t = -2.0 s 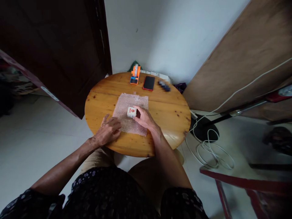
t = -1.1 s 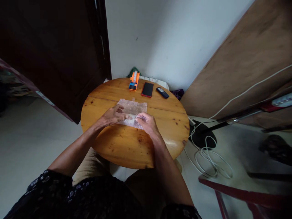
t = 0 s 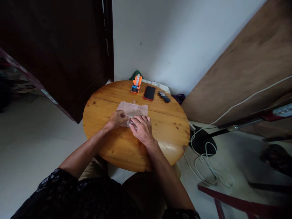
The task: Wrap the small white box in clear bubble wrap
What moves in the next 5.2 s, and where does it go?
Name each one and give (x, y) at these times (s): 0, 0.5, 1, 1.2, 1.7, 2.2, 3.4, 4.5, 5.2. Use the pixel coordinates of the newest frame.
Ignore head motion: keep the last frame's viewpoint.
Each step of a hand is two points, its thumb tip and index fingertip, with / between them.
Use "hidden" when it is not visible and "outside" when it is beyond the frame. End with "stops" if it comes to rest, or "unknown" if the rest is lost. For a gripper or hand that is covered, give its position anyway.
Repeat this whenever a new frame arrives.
clear pinkish bubble wrap sheet: (132, 114) (130, 114) (134, 113) (136, 112) (138, 116) (137, 115) (136, 116) (135, 114) (134, 123)
left hand: (127, 117)/(125, 118) (116, 118)/(112, 117) (126, 117)/(122, 117) (130, 119)/(129, 120) (131, 120)/(132, 120) (133, 121)/(134, 119) (132, 123)/(135, 115) (131, 124)/(137, 119) (133, 123)/(129, 112)
right hand: (129, 124)/(129, 120) (131, 123)/(125, 118) (131, 123)/(127, 117) (131, 123)/(130, 112) (149, 126)/(153, 121) (140, 120)/(145, 112) (143, 116)/(138, 108) (137, 111)/(140, 111) (135, 124)/(133, 123)

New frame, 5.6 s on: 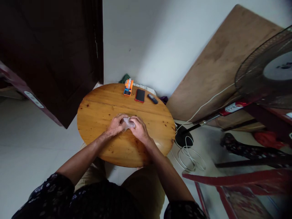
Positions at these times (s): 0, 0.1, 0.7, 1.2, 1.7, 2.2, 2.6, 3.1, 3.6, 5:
small white box with red markings: hidden hidden (130, 125) (128, 124) (128, 122) (128, 121) hidden hidden hidden (127, 119)
left hand: (126, 123)/(129, 118) (127, 122)/(129, 117) (130, 119)/(129, 115) (128, 117)/(128, 115) (127, 119)/(125, 111) (127, 116)/(125, 110) stops
right hand: (130, 125)/(128, 121) (130, 123)/(129, 120) (130, 115)/(131, 115) (130, 114)/(129, 118) (130, 114)/(128, 116) (129, 116)/(127, 117) (129, 120)/(126, 120) (130, 120)/(128, 118) (131, 118)/(128, 119) (133, 115)/(133, 110)

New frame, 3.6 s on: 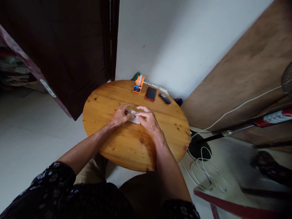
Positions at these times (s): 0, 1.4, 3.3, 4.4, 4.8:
clear pinkish bubble wrap sheet: (134, 117) (133, 116) (136, 111) (136, 115) (135, 114)
right hand: (137, 115)/(134, 116) (141, 112)/(140, 107) (139, 101)/(139, 98) (147, 113)/(154, 106) (157, 113)/(156, 111)

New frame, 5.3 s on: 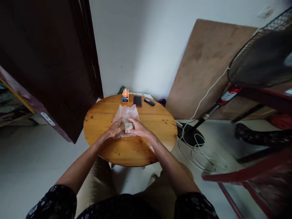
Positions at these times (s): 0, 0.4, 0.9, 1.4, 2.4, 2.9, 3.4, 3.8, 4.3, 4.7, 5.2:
small white box with red markings: (129, 127) (142, 123) (156, 119) (156, 119) (156, 119) (156, 119) (145, 113) (130, 122) stops
left hand: (125, 127)/(125, 118) (126, 137)/(126, 122) (127, 139)/(130, 125) (126, 121)/(125, 115) (126, 127)/(126, 121) (137, 143)/(137, 131) (133, 134)/(133, 125) (119, 126)/(120, 119) (124, 130)/(122, 121) (124, 131)/(124, 121) (123, 138)/(127, 133)

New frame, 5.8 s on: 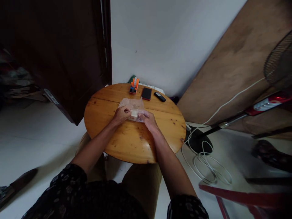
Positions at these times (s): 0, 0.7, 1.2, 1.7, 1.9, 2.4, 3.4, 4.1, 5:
small white box with red markings: (135, 114) (135, 117) (132, 117) (132, 116) (133, 116) (132, 116) (130, 117) (128, 118) hidden
clear pinkish bubble wrap sheet: (133, 111) (132, 112) (130, 111) (130, 111) (130, 110) (130, 108) (129, 111) (129, 110) (137, 105)
left hand: (130, 113)/(129, 113) (131, 114)/(130, 115) (131, 113)/(130, 114) (130, 113)/(131, 112) (130, 113)/(131, 112) (131, 113)/(132, 111) (116, 115)/(116, 116) (120, 114)/(119, 115) (133, 118)/(134, 120)
right hand: (138, 114)/(137, 114) (140, 115)/(138, 112) (135, 116)/(134, 115) (134, 117)/(134, 117) (136, 115)/(137, 116) (132, 116)/(130, 113) (133, 118)/(129, 114) (133, 118)/(129, 115) (136, 120)/(133, 111)

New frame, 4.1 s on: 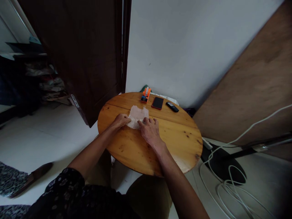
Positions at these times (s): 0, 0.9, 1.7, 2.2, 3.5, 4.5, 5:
small white box with red markings: (136, 125) hidden (147, 126) (148, 126) hidden hidden hidden
clear pinkish bubble wrap sheet: (137, 117) (145, 114) (148, 120) (148, 120) (144, 118) stops
left hand: (130, 121)/(128, 122) (141, 125)/(143, 128) (141, 128)/(144, 128) (142, 128)/(148, 127) (142, 128)/(146, 125) (142, 126)/(143, 125) (143, 127)/(146, 122)
right hand: (142, 126)/(138, 122) (144, 128)/(142, 119) (152, 127)/(152, 122) (153, 126)/(160, 122) (144, 119)/(147, 117) (152, 120)/(148, 113) (153, 118)/(153, 114)

